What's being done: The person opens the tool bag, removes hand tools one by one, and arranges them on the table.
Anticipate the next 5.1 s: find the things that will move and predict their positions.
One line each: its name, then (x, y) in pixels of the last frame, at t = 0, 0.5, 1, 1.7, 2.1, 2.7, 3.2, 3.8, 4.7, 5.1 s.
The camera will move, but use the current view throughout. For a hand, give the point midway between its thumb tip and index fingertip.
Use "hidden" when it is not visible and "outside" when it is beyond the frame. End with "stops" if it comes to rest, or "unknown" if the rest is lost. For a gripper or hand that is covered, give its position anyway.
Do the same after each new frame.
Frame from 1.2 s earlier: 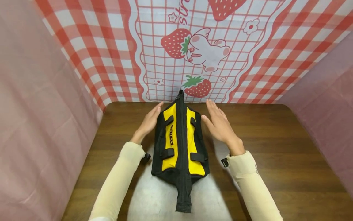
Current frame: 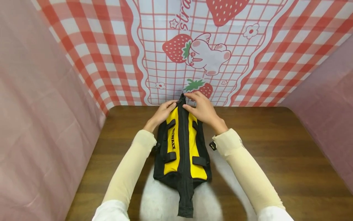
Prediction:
left hand: (181, 102) (181, 103) (181, 103) (181, 102) (184, 95) stops
right hand: (187, 101) (182, 101) (185, 103) (188, 100) (188, 99) (188, 100) (188, 102) (187, 107) (186, 121) (186, 124)

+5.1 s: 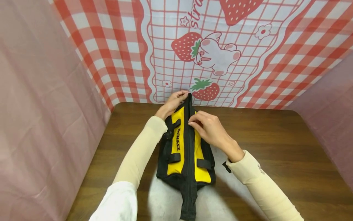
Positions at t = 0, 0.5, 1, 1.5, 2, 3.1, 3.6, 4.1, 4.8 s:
left hand: (192, 94) (192, 94) (192, 94) (191, 94) (191, 93) (183, 101) (189, 119) (186, 121) (171, 121)
right hand: (192, 123) (192, 128) (193, 147) (191, 178) (188, 211) (206, 152) (200, 133) (204, 136) (218, 137)

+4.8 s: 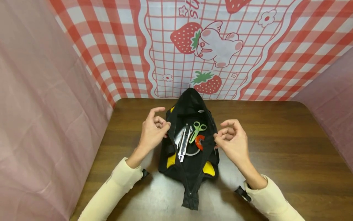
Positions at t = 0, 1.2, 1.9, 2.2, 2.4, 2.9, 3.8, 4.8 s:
left hand: (172, 116) (156, 116) (162, 125) stops
right hand: (220, 131) (234, 132) (230, 131) (229, 132) (229, 132) (232, 124) (193, 116) (190, 125)

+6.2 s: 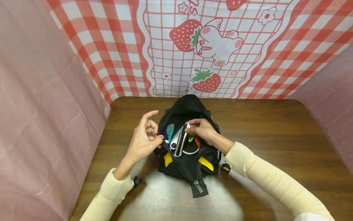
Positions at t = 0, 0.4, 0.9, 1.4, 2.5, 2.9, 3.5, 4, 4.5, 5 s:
white and black utility knife: (181, 140) (181, 141) (182, 137) (189, 129) (239, 124) (234, 134) (230, 136) stops
right hand: (189, 127) (187, 127) (188, 123) (196, 113) (244, 104) (238, 116) (231, 120) (231, 121) (229, 124) (230, 124)

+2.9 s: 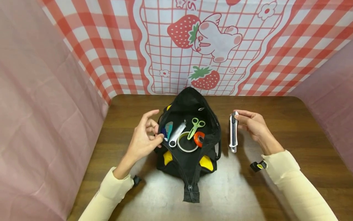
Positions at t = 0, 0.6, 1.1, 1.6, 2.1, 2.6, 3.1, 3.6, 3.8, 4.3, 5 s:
right hand: (237, 114) (231, 118) (230, 119) (228, 122) (229, 122) (229, 122) (236, 113) (236, 99) (233, 96) (199, 107) (187, 125)

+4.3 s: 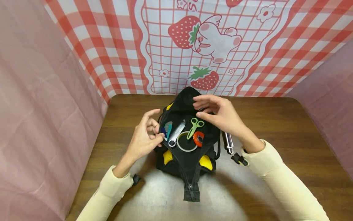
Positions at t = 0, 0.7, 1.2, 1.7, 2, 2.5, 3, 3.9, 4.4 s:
light green scissors: (195, 126) (195, 126) (195, 126) (192, 129) (193, 130) (190, 130) (193, 124) (197, 118) (213, 109)
right hand: (199, 106) (186, 125) (189, 130) (190, 134) (189, 133) (189, 126) (193, 118) (206, 104) (227, 93)

